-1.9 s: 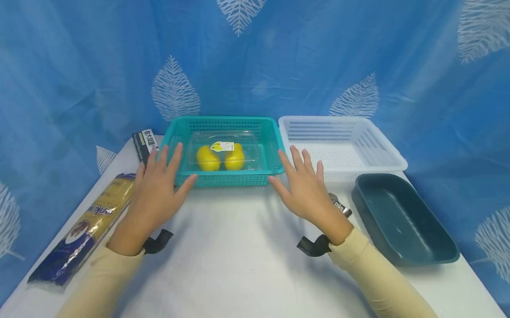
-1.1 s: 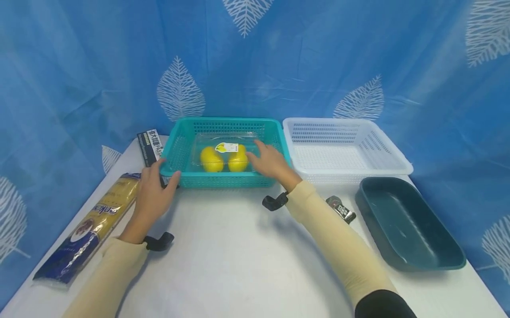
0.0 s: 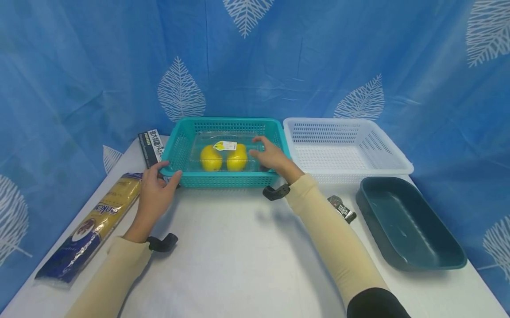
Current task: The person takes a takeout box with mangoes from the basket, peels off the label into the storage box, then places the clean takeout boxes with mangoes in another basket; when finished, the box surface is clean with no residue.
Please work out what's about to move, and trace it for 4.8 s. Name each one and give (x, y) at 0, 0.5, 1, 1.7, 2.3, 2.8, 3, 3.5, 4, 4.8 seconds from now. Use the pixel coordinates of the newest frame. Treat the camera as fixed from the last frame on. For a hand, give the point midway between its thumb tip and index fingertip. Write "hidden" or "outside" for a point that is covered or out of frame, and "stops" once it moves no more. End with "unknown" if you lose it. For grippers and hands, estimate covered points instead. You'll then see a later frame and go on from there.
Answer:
clear plastic takeout box with two mangoes: (226, 153) (226, 146) (232, 142) (240, 148) (248, 174) (257, 203) (264, 212) (270, 220) stops
white and yellow mango label: (226, 146) (227, 138) (234, 132) (244, 137) (253, 164) (264, 191) (270, 202) (273, 209) stops
right hand: (252, 145) (254, 139) (265, 133) (281, 139) (295, 166) (304, 196) (309, 205) (311, 213) stops

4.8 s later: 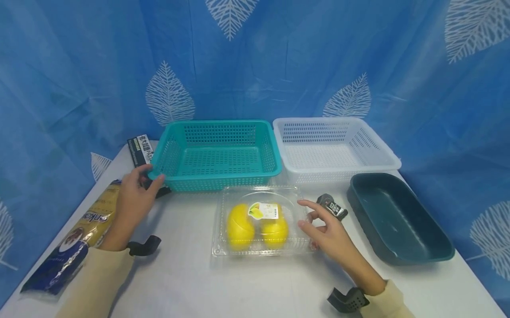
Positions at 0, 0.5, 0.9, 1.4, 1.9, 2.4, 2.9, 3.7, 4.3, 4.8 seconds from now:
left hand: (157, 170) (212, 201) (230, 219) stops
right hand: (300, 214) (300, 213) (300, 213) (300, 213) (300, 213) (299, 211) (305, 200) (274, 210) (272, 211) (271, 204)

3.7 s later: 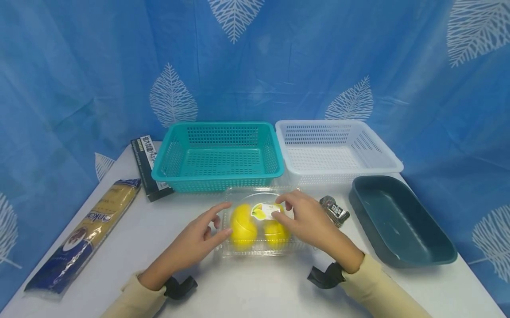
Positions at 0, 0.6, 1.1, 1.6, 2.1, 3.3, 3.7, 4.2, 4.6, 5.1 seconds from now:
white and yellow mango label: (265, 212) (265, 211) (265, 207) (270, 203) (280, 196) (366, 188) (387, 193) (395, 203) (394, 210) (393, 216)
right hand: (277, 211) (274, 212) (273, 205) (278, 201) (289, 194) (375, 189) (396, 193) (405, 203) (403, 209) (405, 217)

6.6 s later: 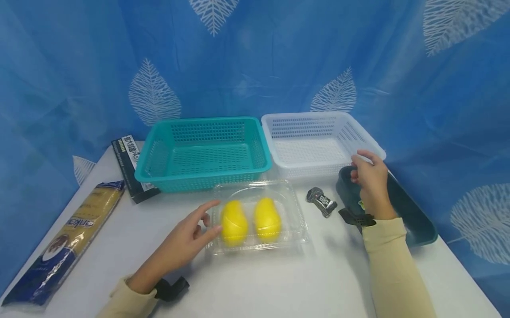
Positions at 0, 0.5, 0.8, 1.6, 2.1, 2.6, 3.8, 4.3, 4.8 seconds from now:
clear plastic takeout box with two mangoes: (254, 218) (255, 219) (256, 218) (252, 202) (258, 168) (270, 144) (312, 125) (316, 141) (322, 144)
left hand: (223, 215) (223, 215) (223, 216) (208, 199) (215, 160) (236, 135) (289, 118) (296, 130) (298, 133)

